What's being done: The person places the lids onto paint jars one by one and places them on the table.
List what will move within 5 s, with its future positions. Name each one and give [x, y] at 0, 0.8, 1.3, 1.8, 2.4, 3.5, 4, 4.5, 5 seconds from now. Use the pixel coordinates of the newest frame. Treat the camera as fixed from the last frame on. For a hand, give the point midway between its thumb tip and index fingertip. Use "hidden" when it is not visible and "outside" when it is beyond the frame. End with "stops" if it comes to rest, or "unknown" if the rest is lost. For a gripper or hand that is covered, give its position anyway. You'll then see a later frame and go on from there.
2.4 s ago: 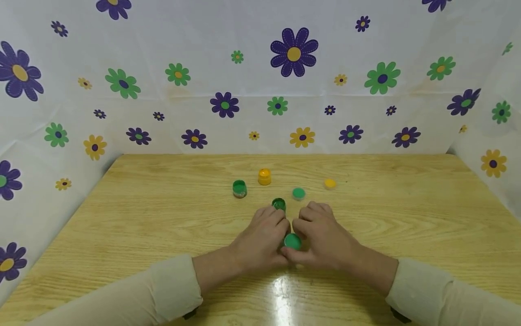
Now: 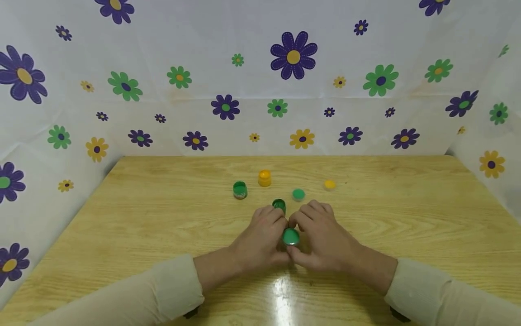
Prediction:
light green jar lid: [291, 236] [291, 235] [291, 239] [291, 243] [322, 240] [362, 187] [364, 171] stops
light green paint jar: [288, 244] [288, 242] [288, 245] [288, 250] [319, 248] [359, 193] [362, 177] stops
left hand: [283, 239] [283, 238] [281, 240] [281, 246] [273, 242] [267, 210] stops
right hand: [279, 234] [281, 233] [282, 236] [282, 239] [310, 236] [349, 187] [352, 173] [351, 170] [351, 169]

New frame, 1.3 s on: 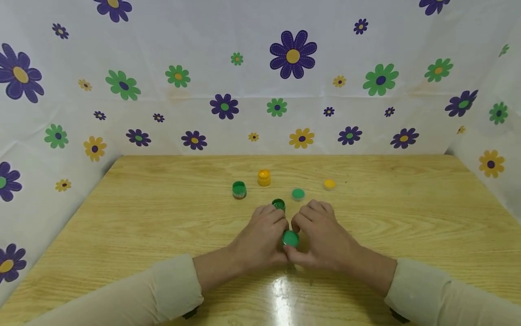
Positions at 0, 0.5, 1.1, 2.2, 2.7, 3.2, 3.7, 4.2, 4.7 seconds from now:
light green jar lid: [291, 239] [291, 244] [322, 241] [361, 187] [364, 170] stops
light green paint jar: [287, 245] [287, 250] [319, 248] [358, 193] [361, 177] stops
left hand: [281, 240] [281, 246] [272, 242] [266, 210] stops
right hand: [281, 236] [281, 239] [310, 236] [348, 187] [352, 173] [351, 170] [350, 169] [333, 184] [313, 206]

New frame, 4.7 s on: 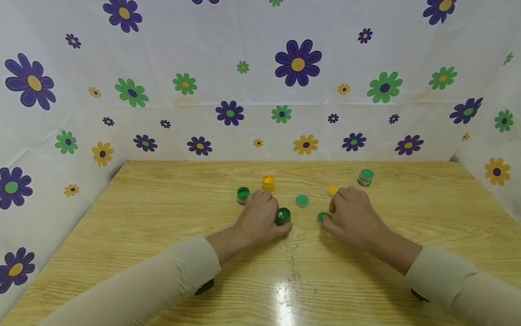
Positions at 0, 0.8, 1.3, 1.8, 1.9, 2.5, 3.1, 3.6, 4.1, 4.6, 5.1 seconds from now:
dark green paint jar: [282, 216] [283, 216] [283, 218] [284, 218] [283, 218] [285, 218] [294, 225] [288, 227] stops
dark green jar lid: [324, 217] [324, 217] [325, 217] [325, 217] [325, 218] [323, 213] [305, 212] [298, 210] [299, 218] [297, 217] [295, 218]
left hand: [272, 218] [272, 218] [273, 220] [274, 220] [274, 219] [275, 220] [283, 227] [278, 228] [278, 224] stops
right hand: [318, 213] [315, 207] [312, 213] [315, 217] [315, 217] [311, 214] [295, 213] [288, 213] stops

